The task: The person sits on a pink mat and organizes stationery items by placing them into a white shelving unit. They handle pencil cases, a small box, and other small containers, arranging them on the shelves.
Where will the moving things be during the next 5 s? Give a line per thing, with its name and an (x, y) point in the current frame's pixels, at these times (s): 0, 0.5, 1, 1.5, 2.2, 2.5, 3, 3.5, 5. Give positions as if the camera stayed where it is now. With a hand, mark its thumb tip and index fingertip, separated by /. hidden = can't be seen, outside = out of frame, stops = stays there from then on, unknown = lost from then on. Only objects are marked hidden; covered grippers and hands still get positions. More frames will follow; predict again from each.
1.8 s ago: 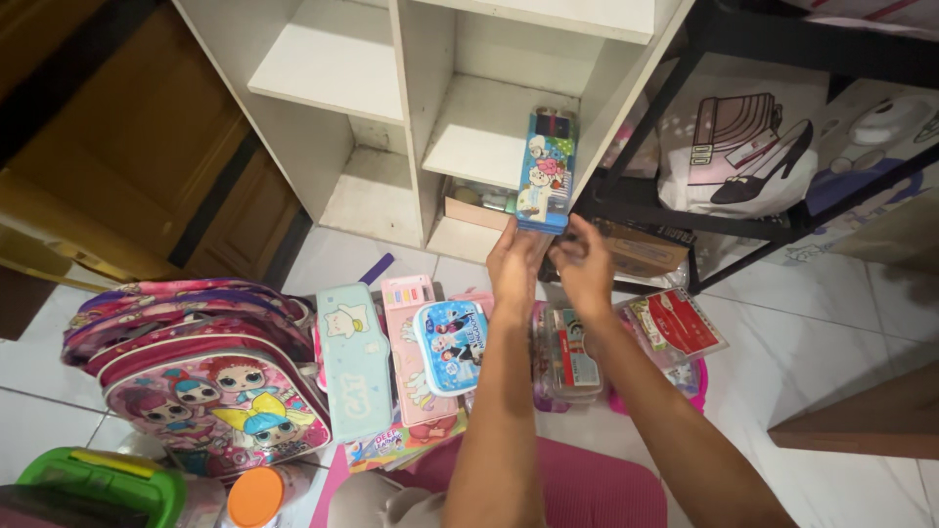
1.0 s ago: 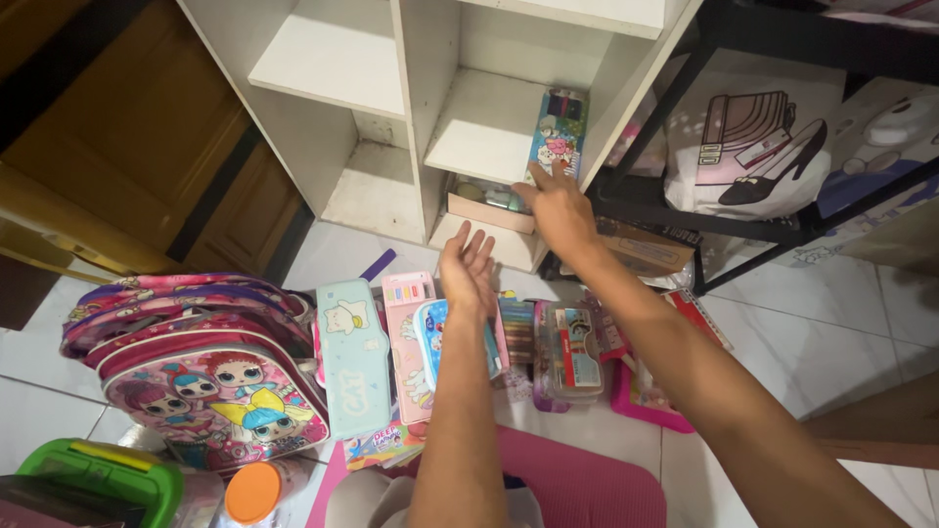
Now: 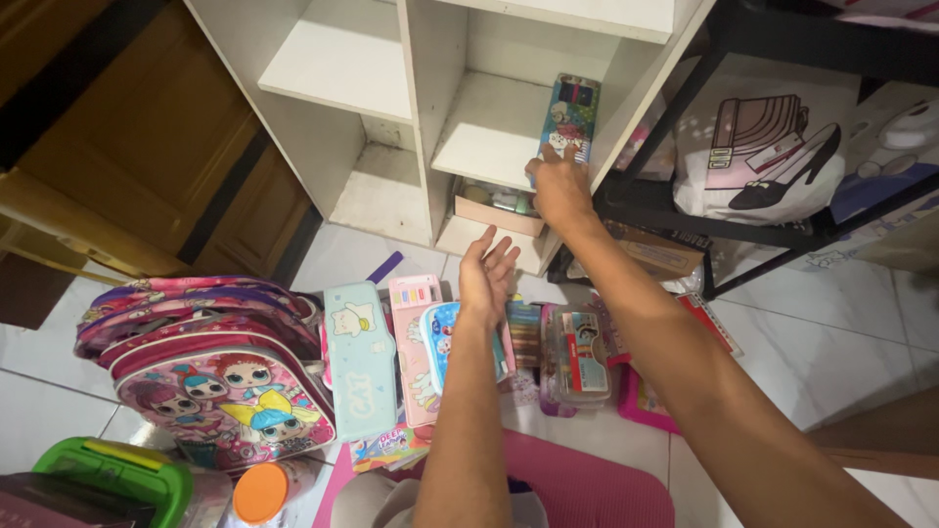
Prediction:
pale mint-blue cat pencil case: (361, 359) (361, 359) (361, 359) (346, 366) (344, 372) (345, 373) (336, 371) (306, 341) (472, 244)
left hand: (486, 238)/(492, 226) (433, 245)/(443, 243) (334, 312)/(340, 312) (328, 353)/(313, 356) (339, 390)/(318, 390) (335, 373)/(317, 387) (324, 359)/(314, 380) (300, 336)/(294, 361) (456, 294)/(448, 282)
right hand: (545, 197)/(529, 173) (503, 216)/(492, 187) (401, 313)/(398, 289) (370, 374)/(368, 370) (374, 377)/(373, 379) (379, 376)/(372, 374) (369, 372)/(369, 349) (341, 387)/(345, 376) (492, 311)/(480, 298)

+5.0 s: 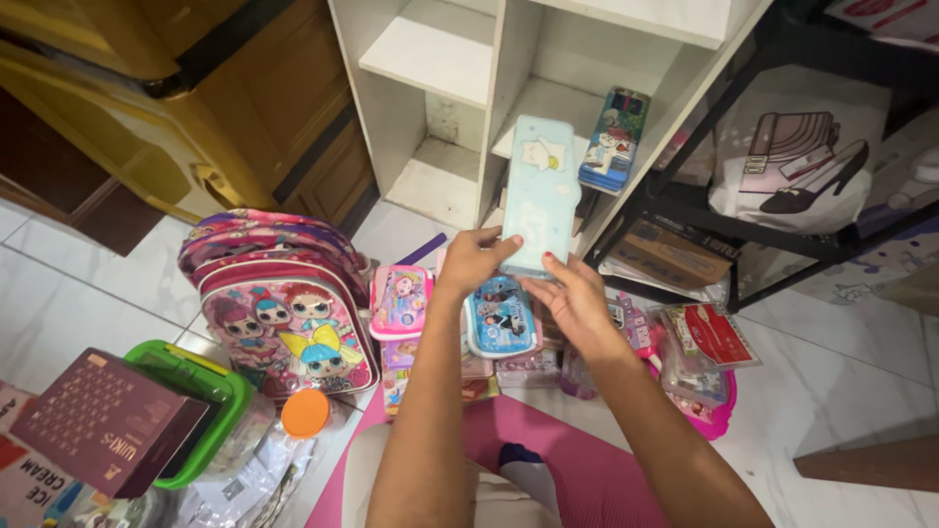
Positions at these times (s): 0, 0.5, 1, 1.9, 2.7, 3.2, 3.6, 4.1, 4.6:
pale mint-blue cat pencil case: (540, 195) (595, 156) (590, 131) (540, 105) (528, 90) (527, 90) (523, 101) stops
left hand: (519, 239)/(510, 235) (565, 217)/(547, 190) (577, 193)/(546, 165) (513, 160)/(504, 162) (495, 145)/(520, 142) (494, 148)/(516, 145) (489, 165)/(499, 165) (467, 190)/(489, 187) (447, 259)/(439, 248)
right hand: (550, 257)/(538, 249) (599, 203)/(591, 198) (594, 164)/(586, 165) (516, 130)/(552, 122) (494, 127)/(530, 93) (491, 130)/(528, 87) (497, 154)/(532, 95) (505, 183)/(517, 184) (491, 263)/(502, 232)

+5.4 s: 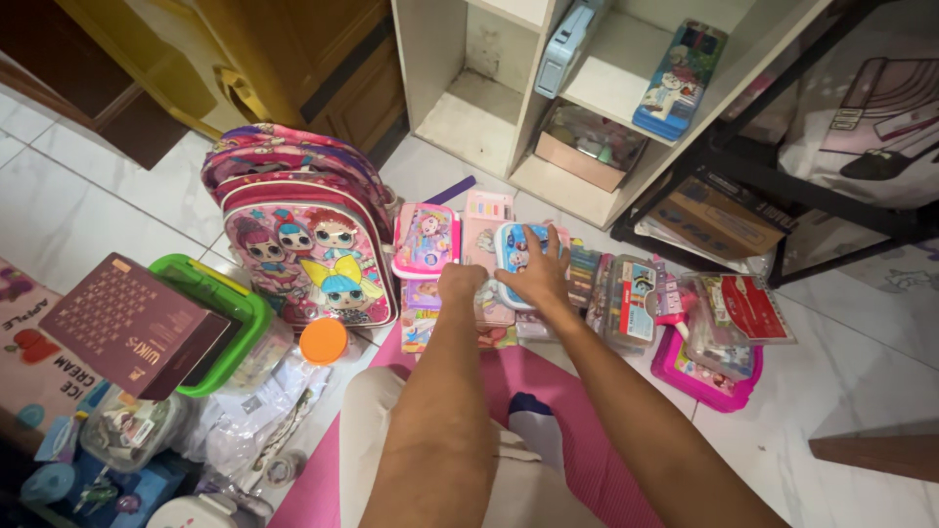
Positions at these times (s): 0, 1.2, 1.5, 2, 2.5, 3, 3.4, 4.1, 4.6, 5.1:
long pale pink pencil case: (484, 255) (482, 231) (478, 193) (508, 110) (636, 28) (626, 34) (617, 24) (613, 8) (617, 3) (614, 15)
blue Frozen lunch box: (528, 263) (556, 270) (560, 272) (548, 248) stops
left hand: (481, 274)/(463, 277) (463, 239)/(449, 241) (465, 209)/(450, 218) (506, 152)/(476, 142) (623, 107)/(597, 70) (623, 71)/(611, 47) (621, 46)/(605, 29) (607, 61)/(581, 53) (637, 68)/(610, 32) (633, 72)/(598, 48)
right hand: (495, 276)/(525, 222) (522, 272)/(548, 239) (515, 244)/(530, 221) (485, 224)/(534, 167) (567, 191)/(562, 181) (583, 165)/(581, 160) (571, 106)/(604, 92) (572, 69)/(624, 17) (569, 62)/(626, 14) (589, 80)/(596, 60)

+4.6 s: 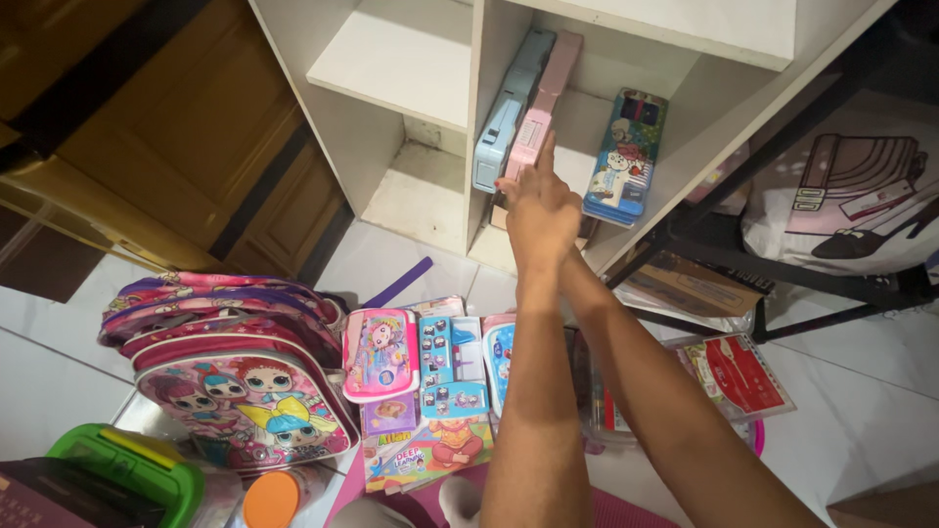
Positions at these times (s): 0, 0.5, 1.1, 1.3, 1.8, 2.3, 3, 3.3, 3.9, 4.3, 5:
dark blue cartoon pencil case: (625, 155) (625, 155) (625, 155) (625, 155) (629, 152) (586, 130) (564, 118) stops
left hand: (570, 196)/(536, 158) (567, 198)/(527, 169) (615, 214)/(581, 187) (624, 211)/(602, 186) (637, 221)/(608, 201) (574, 190)/(579, 191) (538, 187)/(541, 184) (539, 192)/(547, 195) (474, 221)/(497, 213) (418, 268)/(455, 233) (440, 325)/(449, 308)
right hand: (499, 185)/(550, 138) (523, 203)/(527, 181) (597, 212)/(607, 206) (631, 216)/(613, 195) (634, 226)/(601, 192) (581, 179)/(632, 162) (557, 186)/(569, 152) (556, 188)/(569, 154) (549, 205)/(579, 175) (565, 231)/(546, 213) (557, 281)/(518, 264)

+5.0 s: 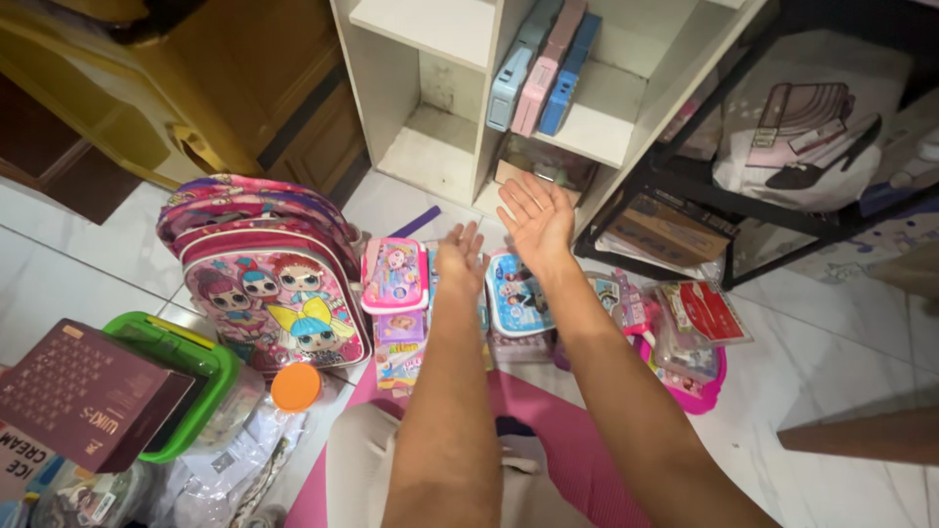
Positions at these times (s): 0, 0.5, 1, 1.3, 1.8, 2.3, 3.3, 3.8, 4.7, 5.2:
blue Frozen lunch box: (519, 293) (519, 293) (524, 293) (525, 292) (528, 289) (541, 237) (590, 148) (593, 137) (601, 121) (604, 114)
left hand: (452, 236)/(459, 226) (494, 290)/(485, 297) (514, 306)/(488, 306) (512, 312)/(500, 317) (522, 309)/(506, 307) (518, 248)/(514, 240) (565, 175)/(538, 155) (580, 167)/(546, 144) (608, 155)/(567, 144) (605, 154)/(576, 140)
right hand: (555, 185)/(523, 174) (556, 241)/(541, 234) (556, 273)/(552, 259) (560, 286)/(556, 265) (555, 292)/(559, 270) (565, 250)/(580, 234) (599, 179)/(599, 175) (606, 166)/(607, 164) (605, 177)/(609, 178) (592, 158)/(598, 129)

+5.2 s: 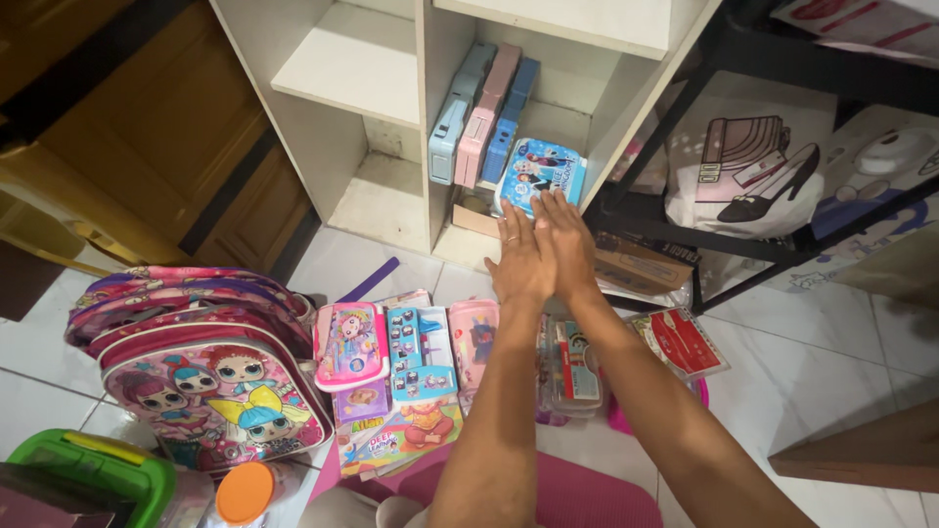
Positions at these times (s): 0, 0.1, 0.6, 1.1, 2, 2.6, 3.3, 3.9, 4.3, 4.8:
blue Frozen lunch box: (541, 177) (541, 175) (543, 163) (548, 151) (554, 132) stops
left hand: (545, 224)/(516, 207) (546, 224)/(522, 207) (542, 210)/(525, 198) (537, 194)/(522, 185) (540, 187)/(526, 181) (516, 198)/(522, 194) (483, 244)/(479, 233) (423, 307)/(418, 294) (340, 346)/(334, 335) (322, 364)/(309, 358)
right hand: (533, 228)/(535, 197) (539, 220)/(537, 194) (534, 203)/(538, 176) (541, 187)/(545, 162) (547, 153)/(551, 136) (542, 185)/(540, 146) (520, 225)/(515, 196) (447, 285)/(443, 259) (396, 340)/(390, 315) (386, 369)/(379, 346)

